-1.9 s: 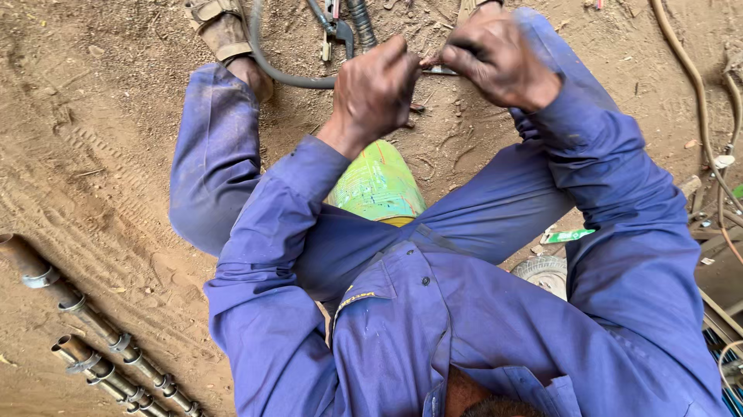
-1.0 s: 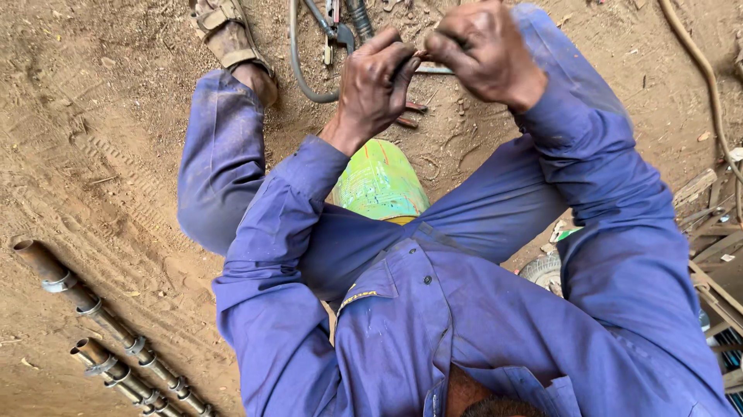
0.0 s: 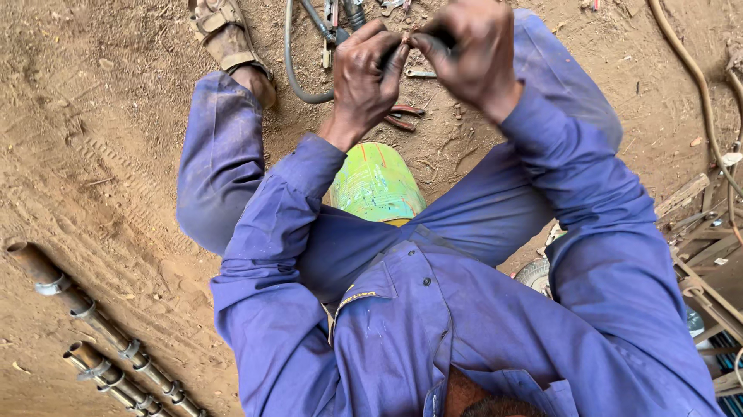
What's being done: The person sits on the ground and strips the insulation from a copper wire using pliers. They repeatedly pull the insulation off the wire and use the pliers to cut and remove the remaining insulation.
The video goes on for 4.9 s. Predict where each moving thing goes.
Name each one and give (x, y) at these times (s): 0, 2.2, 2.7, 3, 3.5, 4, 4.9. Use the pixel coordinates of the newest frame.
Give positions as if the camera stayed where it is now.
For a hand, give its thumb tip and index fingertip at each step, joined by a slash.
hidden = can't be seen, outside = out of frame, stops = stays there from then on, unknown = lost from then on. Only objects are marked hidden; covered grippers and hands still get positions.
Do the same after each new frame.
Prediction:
grey cable with bare copper end: (304, 96) (305, 14) (308, 5) (295, 2) (291, 61) (293, 68) (294, 73)
left hand: (406, 41)/(400, 39) (332, 47)/(327, 52) (328, 60)/(320, 61) (332, 38)/(328, 44) (387, 25)/(388, 36) (392, 26)/(388, 31) (403, 32)/(396, 35)

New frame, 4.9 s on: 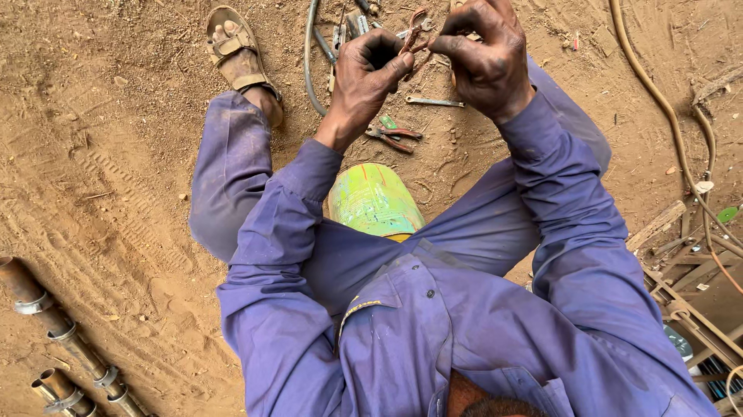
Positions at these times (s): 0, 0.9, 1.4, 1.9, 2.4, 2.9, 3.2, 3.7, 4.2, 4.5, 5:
left hand: (411, 57)/(404, 60) (412, 61)/(410, 61) (410, 69)/(408, 61) (399, 61)/(399, 58) (390, 51)/(391, 51) (399, 52)/(400, 45) (403, 55)/(405, 48) (412, 58)/(404, 57) (412, 70)/(407, 72) (413, 68)/(408, 70) (406, 57)/(403, 62)
right hand: (447, 45)/(438, 48) (426, 57)/(431, 57) (427, 57)/(431, 55) (426, 61)/(430, 53) (393, 71)/(403, 60) (427, 45)/(428, 44) (419, 55)/(423, 51) (421, 52)/(425, 40) (436, 43)/(427, 35) (426, 62)/(425, 40) (428, 67)/(423, 44)

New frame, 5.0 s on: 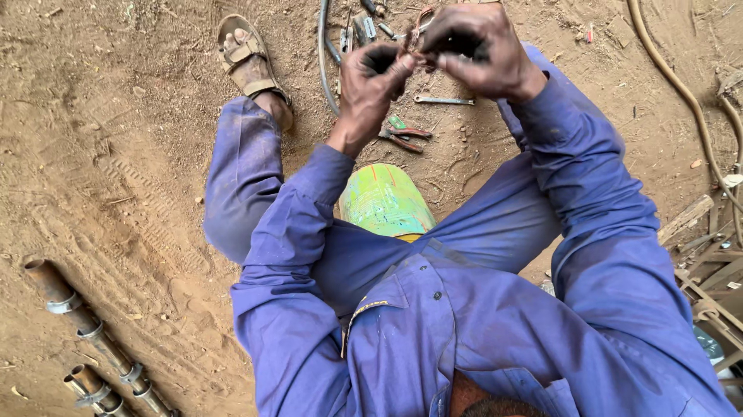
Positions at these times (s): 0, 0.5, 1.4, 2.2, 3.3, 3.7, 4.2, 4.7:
grey cable with bare copper end: (325, 88) (328, 93) (329, 100) (342, 89) (332, 95) (331, 110) (328, 113) (318, 118)
left hand: (411, 59)/(408, 63) (414, 64)/(409, 66) (413, 77)/(405, 84) (409, 73)/(391, 85) (413, 75)/(411, 72) (413, 78)/(413, 80) (420, 82)/(409, 89) (414, 84)/(405, 89)
right hand: (433, 68)/(428, 44) (419, 64)/(433, 59) (422, 61)/(427, 84) (413, 75)/(425, 66) (420, 73)/(422, 90) (421, 77)/(434, 65) (423, 67)/(429, 66) (416, 68)/(433, 77)

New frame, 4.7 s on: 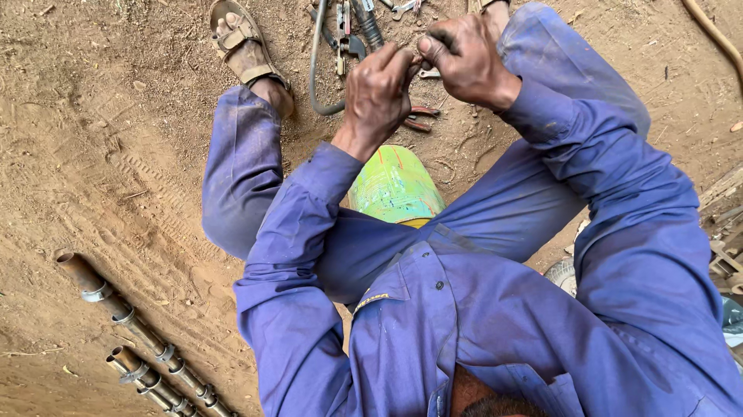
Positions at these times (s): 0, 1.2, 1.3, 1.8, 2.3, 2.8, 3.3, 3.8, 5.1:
grey cable with bare copper end: (315, 104) (331, 47) (331, 70) (325, 81) (341, 47) (324, 25) (332, 17) (347, 6) (360, 10)
red-handled pliers: (417, 117) (417, 117) (417, 117) (417, 117) (397, 101) (394, 102) (423, 56) (413, 30) (386, 43)
left hand: (414, 61)/(405, 67) (396, 44)/(389, 61) (397, 47)/(389, 62) (387, 49)/(389, 50) (350, 49)/(342, 49) (355, 46)/(345, 47) (347, 1)/(348, 24) (350, 3)/(355, 14) (370, 11)/(369, 10)
right hand: (415, 43)/(434, 51) (417, 66)/(423, 36) (414, 63)/(424, 42) (431, 68)/(433, 67) (409, 100)/(410, 88) (391, 125)/(398, 116) (437, 71)/(454, 57) (446, 63)/(445, 45) (422, 70)/(407, 41)

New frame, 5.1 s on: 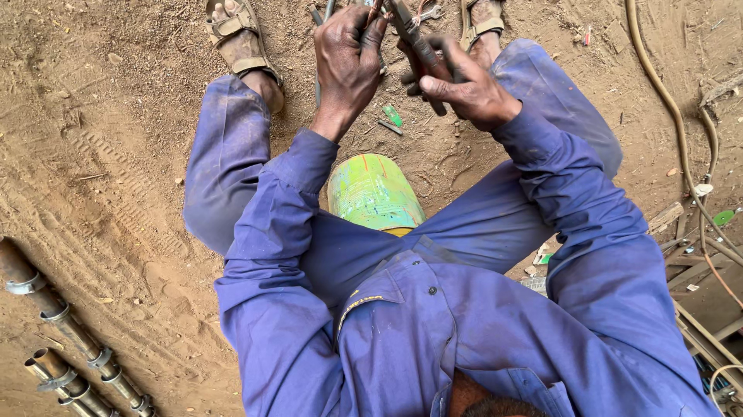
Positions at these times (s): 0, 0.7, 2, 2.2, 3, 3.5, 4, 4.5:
grey cable with bare copper end: (371, 16) (371, 29) (315, 87) (315, 88) (365, 30) (349, 105) (356, 37) (293, 96)
red-handled pliers: (417, 46) (414, 56) (414, 58) (413, 58) (412, 51) (416, 50) (409, 58) (413, 77)
left hand: (382, 19)/(379, 18) (377, 28)/(375, 30) (367, 48)/(380, 33) (365, 53)/(377, 34) (376, 30)/(373, 42) (380, 32)/(382, 52) (373, 35)/(372, 49) (369, 58)/(368, 62)
right hand: (426, 82)/(412, 54) (398, 96)/(397, 62) (413, 117)/(407, 82) (406, 112)/(402, 70) (414, 106)/(400, 44) (412, 103)/(402, 38) (406, 102)/(394, 75) (415, 126)/(406, 97)

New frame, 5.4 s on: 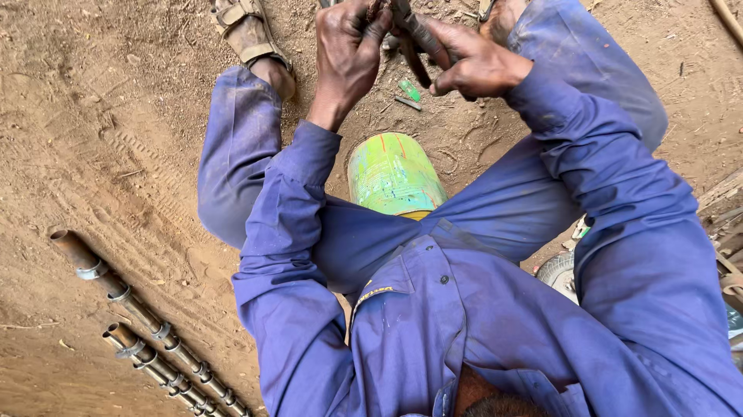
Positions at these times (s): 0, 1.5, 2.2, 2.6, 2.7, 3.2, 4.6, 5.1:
grey cable with bare copper end: (374, 12) (301, 83) (379, 16) (356, 96) (366, 97) (376, 98) (355, 6) (338, 2)
left hand: (386, 8)/(381, 24) (385, 39)/(379, 38) (396, 14)/(391, 24) (390, 20)/(394, 33) (386, 20)/(391, 30) (384, 23)/(389, 45) (403, 33)/(410, 38) (395, 21)/(391, 29)
right hand: (434, 93)/(401, 22) (399, 82)/(407, 72) (421, 89)/(401, 63) (434, 74)/(410, 9) (433, 62)/(413, 3) (419, 49)/(421, 30) unknown

